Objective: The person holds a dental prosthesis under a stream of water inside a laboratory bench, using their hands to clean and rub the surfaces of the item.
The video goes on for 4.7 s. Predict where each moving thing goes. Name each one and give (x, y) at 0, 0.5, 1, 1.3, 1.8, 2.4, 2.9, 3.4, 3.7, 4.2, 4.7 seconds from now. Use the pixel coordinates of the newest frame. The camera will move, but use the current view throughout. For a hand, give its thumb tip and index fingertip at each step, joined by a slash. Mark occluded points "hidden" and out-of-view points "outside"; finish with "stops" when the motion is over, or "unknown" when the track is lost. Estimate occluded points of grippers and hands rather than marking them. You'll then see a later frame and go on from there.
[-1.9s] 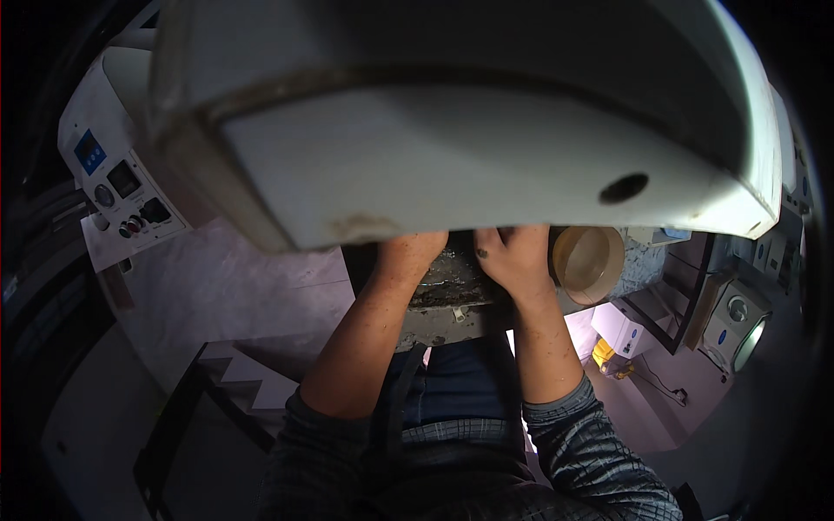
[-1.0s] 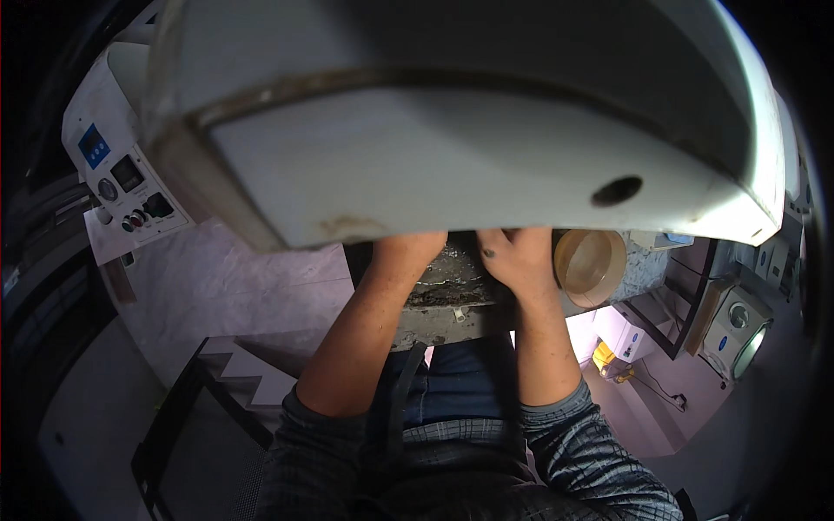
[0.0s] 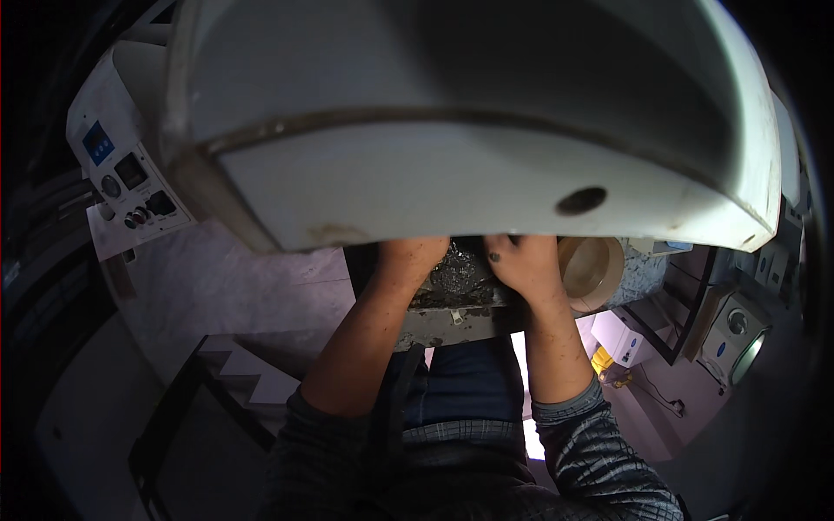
left hand: (430, 196)/(436, 181) (451, 184)/(442, 176) (447, 176)/(442, 167) (448, 180)/(443, 167) (436, 184)/(434, 171) (410, 208)/(412, 200) (419, 206)/(429, 197) (443, 184)/(435, 175) (445, 181)/(441, 170) (418, 185)/(423, 168) (404, 208)/(412, 194)
right hand: (483, 217)/(482, 197) (482, 211)/(478, 202) (485, 209)/(478, 196) (490, 206)/(484, 197) (480, 206)/(481, 192) (438, 294)/(429, 268) (498, 251)/(494, 218) (480, 214)/(474, 204) (485, 207)/(480, 196) (462, 223)/(475, 188) (470, 275)/(467, 244)

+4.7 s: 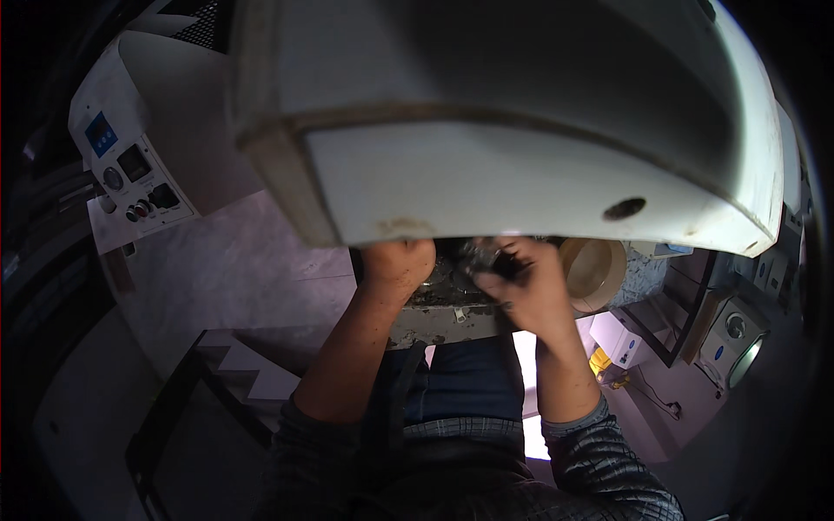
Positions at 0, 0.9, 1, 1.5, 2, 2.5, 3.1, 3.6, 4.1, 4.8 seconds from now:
dental prosthesis: hidden hidden hidden hidden hidden hidden hidden hidden (451, 206) (465, 175)
left hand: (411, 205)/(419, 192) (450, 166)/(448, 145) (452, 161)/(450, 141) (434, 177)/(440, 161) (450, 184)/(442, 166) (454, 181)/(443, 165) (456, 184)/(451, 173) (445, 170)/(445, 161) (436, 197)/(441, 179) (436, 175)/(452, 161)
right hand: (475, 273)/(473, 242) (484, 217)/(489, 203) (484, 215)/(489, 199) (486, 216)/(492, 201) (477, 214)/(484, 197) (483, 212)/(484, 197) (487, 211)/(487, 193) (484, 199)/(483, 184) (486, 244)/(489, 206) (486, 192)/(483, 188)

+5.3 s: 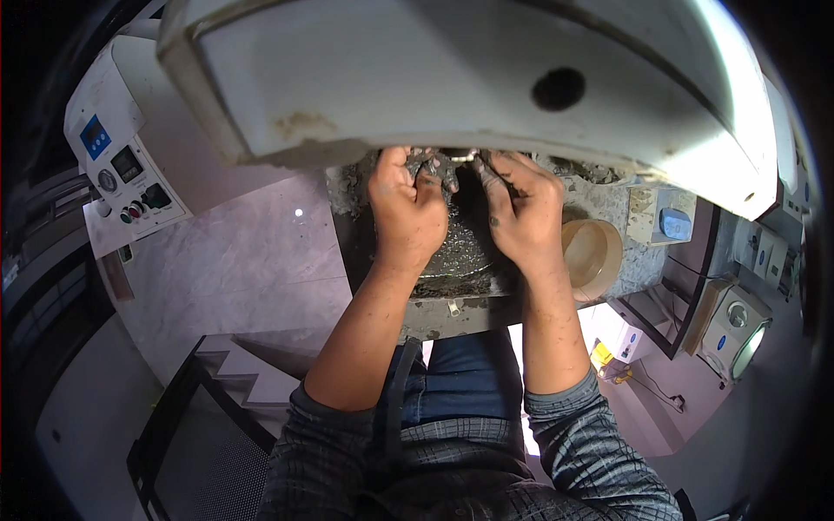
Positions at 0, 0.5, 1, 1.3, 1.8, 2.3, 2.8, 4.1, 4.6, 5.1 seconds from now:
dental prosthesis: (450, 159) (453, 164) (442, 161) (451, 161) (438, 184) (429, 182) (455, 182) (442, 165) (421, 191) (438, 191)
left hand: (432, 173)/(437, 149) (429, 176)/(432, 169) (432, 173)/(434, 159) (432, 176)/(435, 159) (410, 195)/(411, 185) (414, 194)/(419, 177) (438, 173)/(447, 170) (433, 176)/(433, 163) (406, 200)/(398, 191) (409, 199)/(406, 182)
right hand: (496, 176)/(488, 156) (502, 181)/(494, 159) (496, 176)/(490, 157) (493, 178)/(490, 160) (471, 222)/(479, 181) (481, 264)/(478, 228) (489, 184)/(484, 177) (488, 185)/(483, 159) (456, 265)/(446, 237) (495, 234)/(489, 207)

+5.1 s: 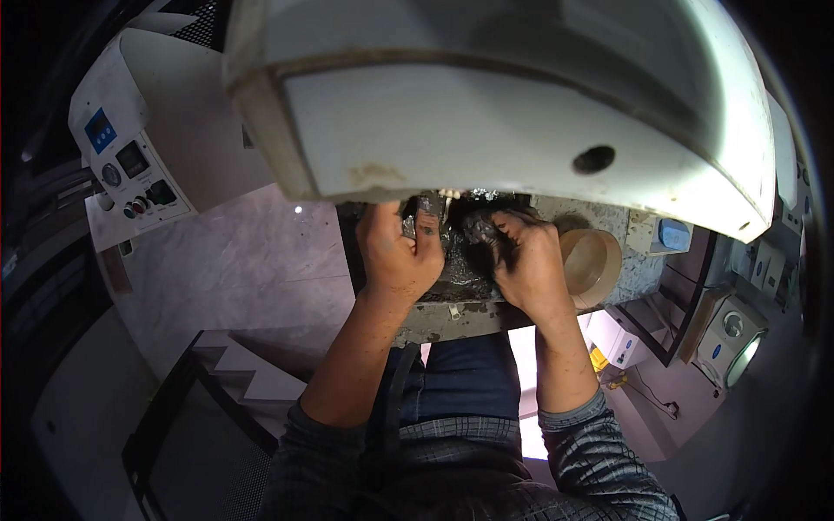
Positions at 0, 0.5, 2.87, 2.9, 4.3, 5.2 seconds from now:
dental prosthesis: (443, 197) (407, 189) (453, 206) (453, 205) (448, 171) (450, 182)
left hand: (414, 204)/(412, 186) (392, 206)/(393, 193) (431, 180)/(441, 173) (430, 178)/(438, 169) (428, 177)/(434, 156) (427, 172)/(437, 168)
right hand: (497, 240)/(492, 213) (463, 256)/(464, 223) (493, 201)/(491, 181) (492, 198)/(491, 179) (479, 186)/(474, 172) (484, 189)/(483, 182)

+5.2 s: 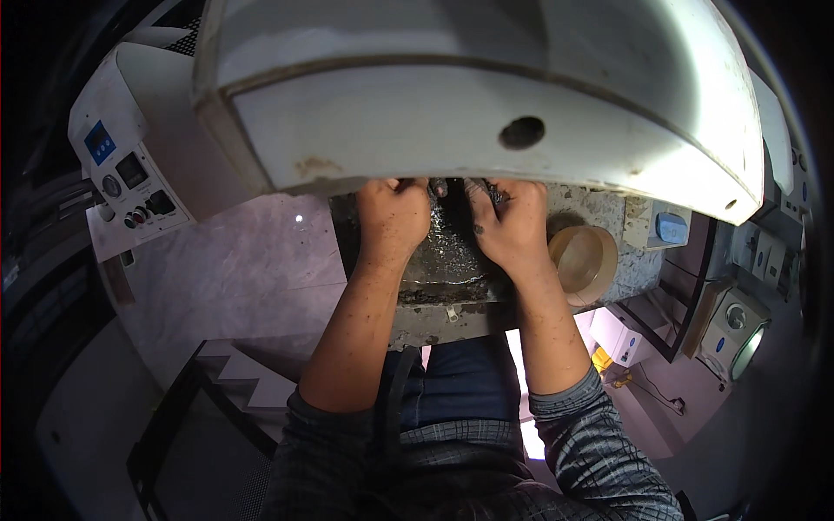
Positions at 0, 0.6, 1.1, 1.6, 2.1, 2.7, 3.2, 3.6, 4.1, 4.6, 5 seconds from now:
dental prosthesis: (443, 184) (440, 172) (438, 159) (438, 168) (435, 185) hidden hidden hidden hidden hidden hidden
left hand: (420, 175)/(430, 171) (424, 169)/(414, 182) (417, 167)/(420, 148) (421, 165)/(426, 143) (410, 169)/(423, 156) (411, 177)/(414, 156) (413, 168)/(420, 159) (407, 169)/(414, 160) (411, 189)/(416, 178) (418, 197)/(421, 182) (428, 205)/(433, 193)
right hand: (477, 189)/(475, 183) (475, 186)/(468, 175) (472, 184)/(464, 171) (464, 179)/(457, 175) (462, 182)/(454, 173) (465, 189)/(460, 181) (467, 187)/(462, 174) (466, 186)/(468, 167) (471, 204)/(471, 186) (473, 201)/(479, 181) (490, 216)/(489, 197)

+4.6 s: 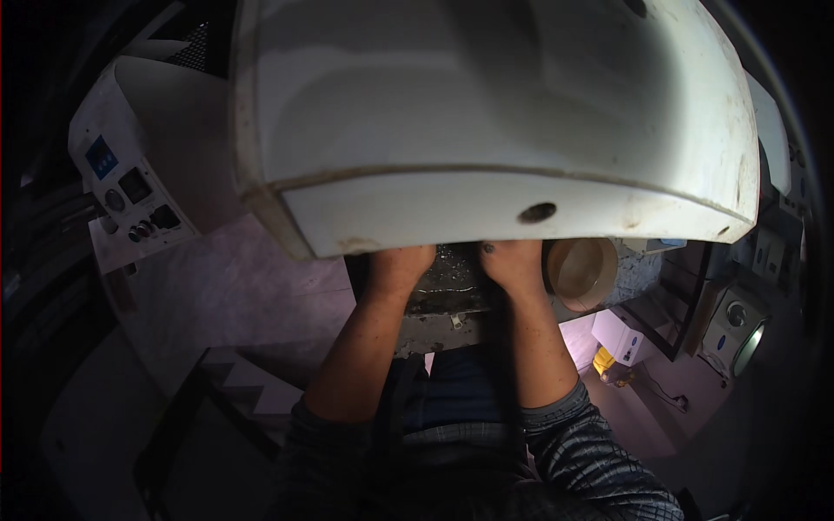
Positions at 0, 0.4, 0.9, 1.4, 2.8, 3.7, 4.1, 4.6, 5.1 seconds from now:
dental prosthesis: hidden hidden hidden hidden hidden (458, 210) (434, 217) (443, 220) (441, 229)
left hand: (420, 208)/(423, 193) (430, 215)/(435, 204) (427, 213)/(434, 202) (427, 204)/(426, 176) (431, 202)/(433, 181) (441, 206)/(436, 179) (415, 211)/(410, 183) (431, 212)/(427, 198) (425, 219)/(423, 198)
right hand: (474, 211)/(480, 191) (492, 226)/(490, 206) (490, 215)/(498, 195) (487, 201)/(481, 192) (495, 202)/(493, 189) (485, 198)/(482, 187) (470, 223)/(463, 207) (465, 227)/(464, 204) (462, 231)/(462, 209)

